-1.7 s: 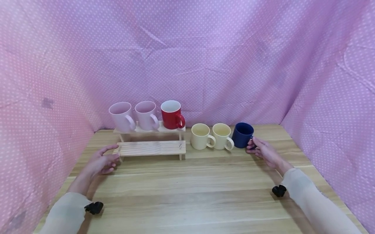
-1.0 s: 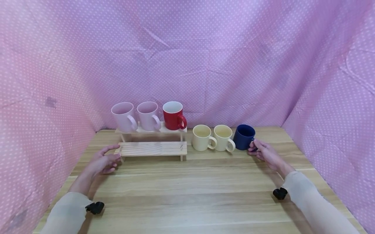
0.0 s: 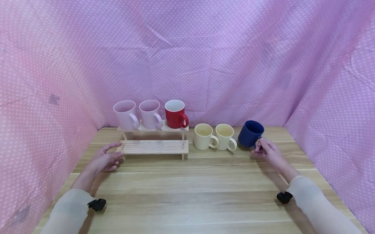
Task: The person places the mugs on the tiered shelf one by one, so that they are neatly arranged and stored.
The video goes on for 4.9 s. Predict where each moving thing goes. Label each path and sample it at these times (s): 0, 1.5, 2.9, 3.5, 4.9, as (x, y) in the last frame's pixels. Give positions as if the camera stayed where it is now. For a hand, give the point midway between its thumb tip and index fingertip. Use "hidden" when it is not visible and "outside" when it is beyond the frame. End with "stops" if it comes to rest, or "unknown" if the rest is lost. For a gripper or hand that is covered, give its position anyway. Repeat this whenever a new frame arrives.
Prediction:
dark blue mug: (251, 134) (182, 126) (131, 141) stops
right hand: (260, 144) (195, 138) (136, 149) (136, 149) (160, 139)

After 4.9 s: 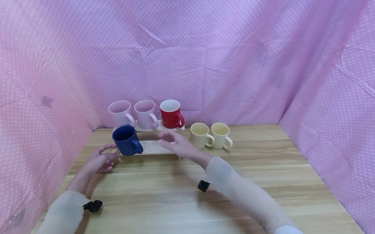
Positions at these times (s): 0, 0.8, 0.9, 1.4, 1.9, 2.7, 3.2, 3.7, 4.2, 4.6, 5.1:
pale yellow mug: (220, 135) (220, 135) (220, 135) (220, 135) (220, 136) (220, 135) (220, 136) (219, 136) (223, 134) (227, 131) (210, 134)
right hand: (156, 140) (229, 134) (230, 135) (227, 140) (227, 142) (227, 144) (226, 145) (226, 145) (229, 145) (239, 144) (224, 147)

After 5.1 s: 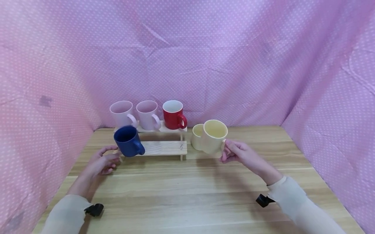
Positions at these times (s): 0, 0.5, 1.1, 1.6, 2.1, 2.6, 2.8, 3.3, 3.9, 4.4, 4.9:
pale yellow mug: (214, 136) (180, 141) (154, 141) (151, 141) stops
right hand: (227, 150) (191, 152) (162, 150) (158, 149) (157, 149) (157, 149) (157, 149) (158, 147) (183, 137) (214, 126) (210, 141)

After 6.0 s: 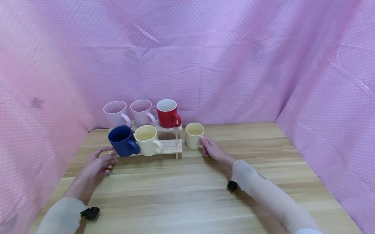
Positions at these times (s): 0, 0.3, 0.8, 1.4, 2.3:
pale yellow mug: (195, 135) (194, 135) (194, 137) (187, 140) (169, 139)
right hand: (199, 142) (200, 143) (201, 145) (198, 151) (178, 147)

